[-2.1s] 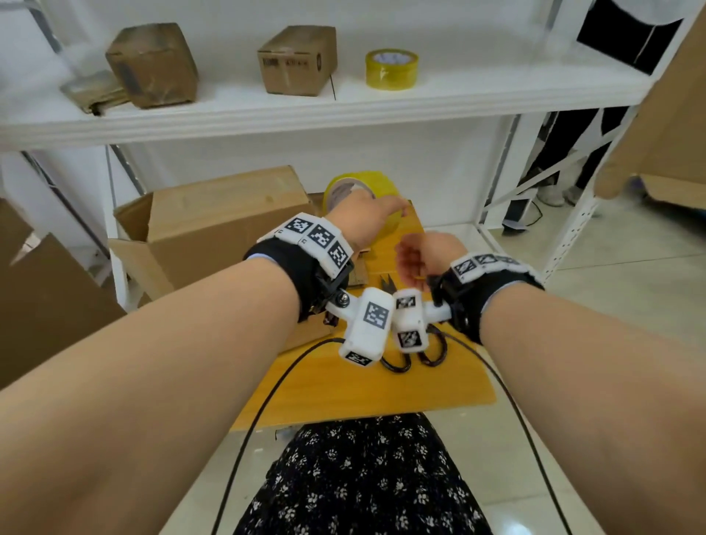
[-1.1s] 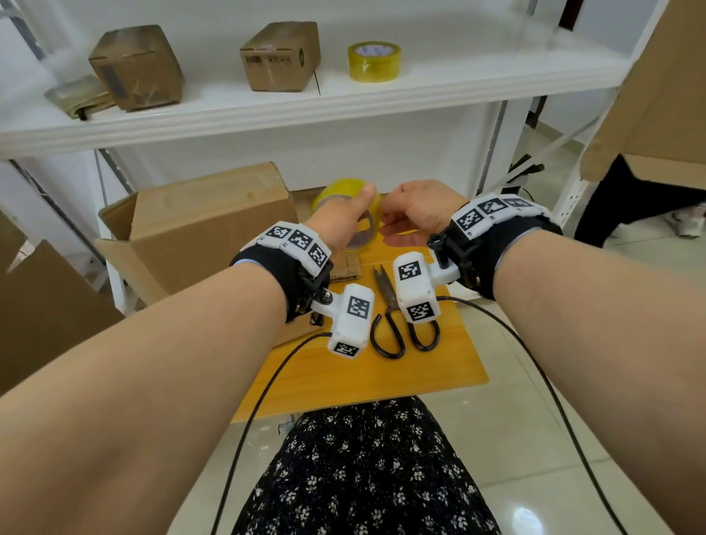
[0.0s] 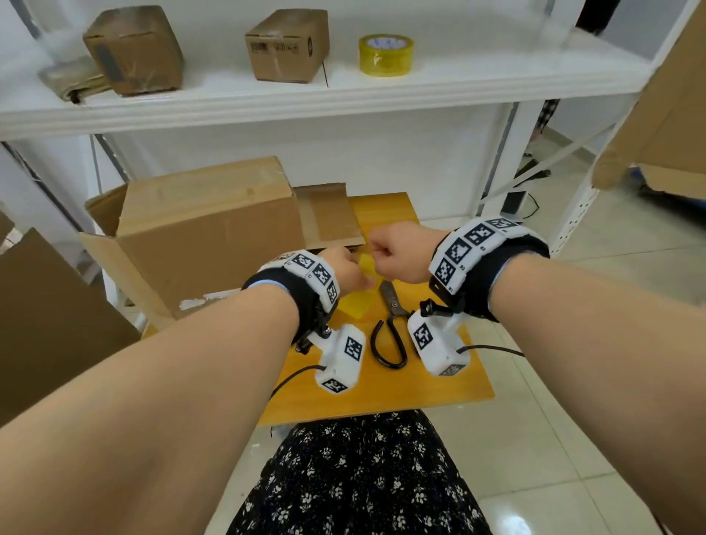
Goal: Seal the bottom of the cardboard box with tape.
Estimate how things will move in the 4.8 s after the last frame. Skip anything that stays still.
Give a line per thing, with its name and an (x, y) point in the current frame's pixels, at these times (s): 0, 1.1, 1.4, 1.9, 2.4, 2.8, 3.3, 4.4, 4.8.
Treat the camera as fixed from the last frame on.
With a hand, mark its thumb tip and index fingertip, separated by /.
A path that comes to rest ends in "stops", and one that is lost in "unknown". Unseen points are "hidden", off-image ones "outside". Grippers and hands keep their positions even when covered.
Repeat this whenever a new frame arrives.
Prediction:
yellow tape roll: (359, 287) (382, 273) (402, 270) (404, 283) (366, 306) stops
cardboard box with torn white label: (204, 243) (204, 243) (204, 243) (204, 243) (204, 243) (225, 268) stops
left hand: (376, 283)/(364, 279) (397, 277)/(385, 276) (380, 284)/(378, 281) (370, 295)/(369, 298) (284, 158)/(290, 168) (255, 218)/(255, 188) (235, 226)/(171, 176) (222, 242)/(180, 198) (230, 244)/(186, 197)
right hand: (382, 262)/(383, 262) (383, 268)/(400, 285) (400, 268)/(404, 265) (403, 274)/(405, 272) (300, 130)/(284, 133) (210, 163)/(218, 155) (214, 195)/(236, 209) (263, 172)/(279, 185) (249, 174)/(283, 223)

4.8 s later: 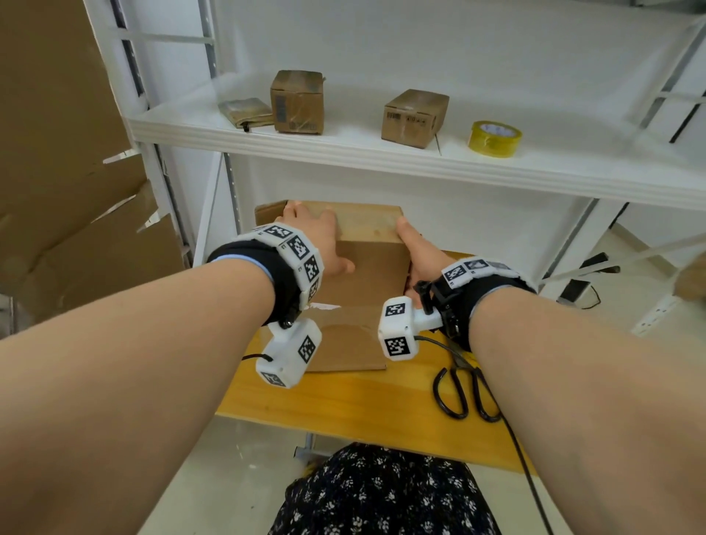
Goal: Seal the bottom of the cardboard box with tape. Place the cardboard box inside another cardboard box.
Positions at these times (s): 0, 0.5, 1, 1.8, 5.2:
cardboard box with torn white label: (342, 285) (342, 290) (331, 291) (354, 319) (358, 319)
left hand: (354, 265)/(327, 221) (346, 266)/(324, 201) (325, 260)/(290, 226) (390, 284)/(397, 225) unknown
right hand: (392, 215)/(387, 258) (361, 217)/(367, 219) (363, 228)/(371, 214) (404, 250)/(395, 275) (423, 264)/(424, 261)

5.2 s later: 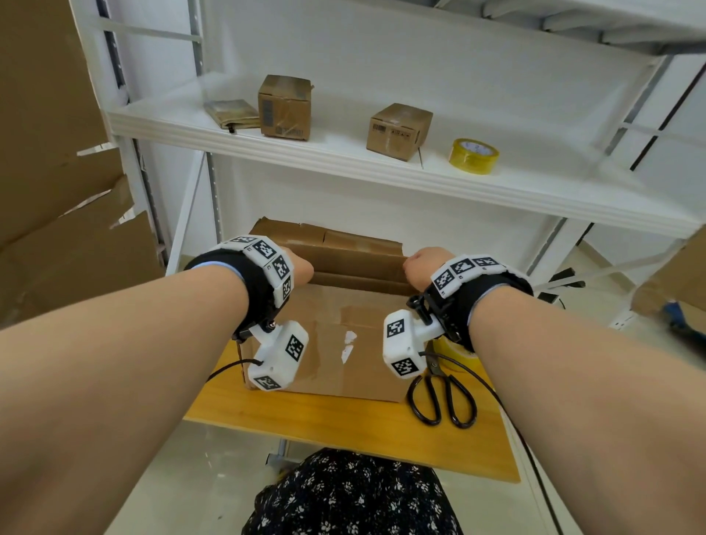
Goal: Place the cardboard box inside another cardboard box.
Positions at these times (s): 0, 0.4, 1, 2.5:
right hand: (402, 273)/(403, 270) (416, 284)/(408, 276) (413, 287)/(411, 281) (428, 282)/(415, 240)

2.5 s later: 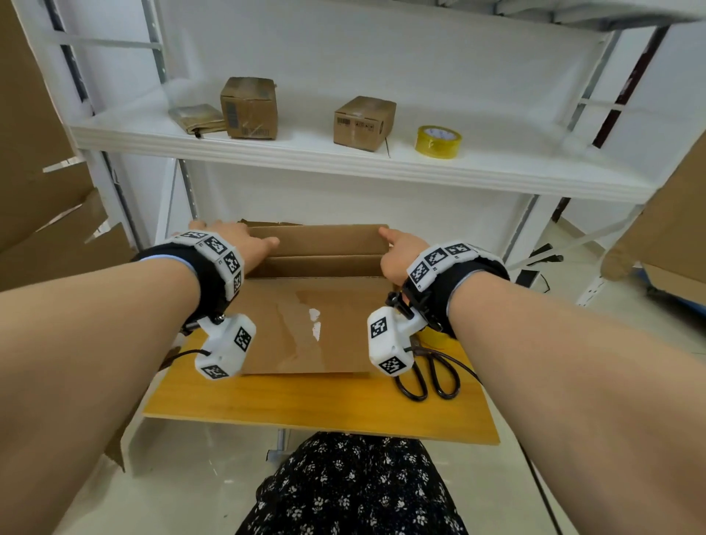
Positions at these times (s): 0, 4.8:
left hand: (278, 240)/(244, 249) (307, 282)/(314, 282)

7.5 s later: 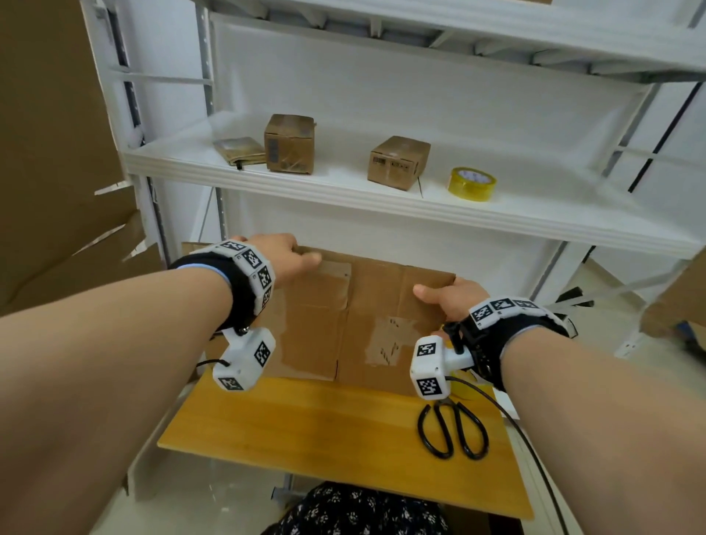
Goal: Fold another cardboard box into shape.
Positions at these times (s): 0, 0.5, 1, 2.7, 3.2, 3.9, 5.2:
cardboard box with tape marks: (342, 317) (339, 309) (363, 295) (363, 293) (356, 277) (340, 327) (332, 328)
left hand: (318, 257)/(294, 255) (305, 250)/(294, 238) (322, 238)/(315, 232) (341, 299)/(282, 253) unknown
right hand: (405, 275)/(426, 289) (411, 256)/(429, 276) (426, 302)/(438, 306) (433, 288)/(437, 283) (433, 275)/(433, 268) (425, 260)/(426, 271) (406, 277)/(414, 287)

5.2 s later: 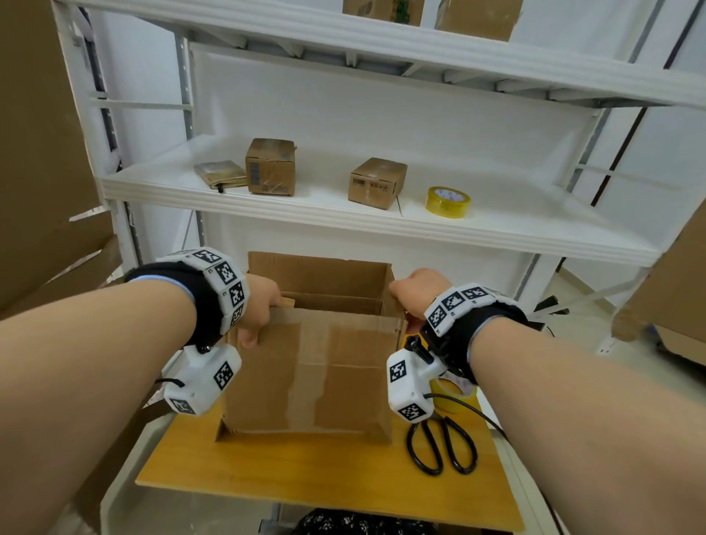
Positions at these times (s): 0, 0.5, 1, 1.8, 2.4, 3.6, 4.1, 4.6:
cardboard box with tape marks: (318, 347) (314, 353) (308, 356) (309, 359) (309, 371) (300, 372) (297, 374) (294, 365)
left hand: (253, 342)/(267, 328) (254, 345)/(272, 336) (259, 350)/(261, 337) (268, 325)/(252, 295) (270, 344)/(244, 334) (244, 385)/(273, 326) (250, 283)/(236, 321) (218, 306)/(225, 348)
right hand: (389, 294)/(396, 303) (374, 295)/(376, 303) (348, 300)/(357, 331) (365, 340)/(371, 326) (350, 320)/(367, 300) (323, 406)/(326, 323) (326, 378)/(329, 321) (321, 364)/(329, 315)

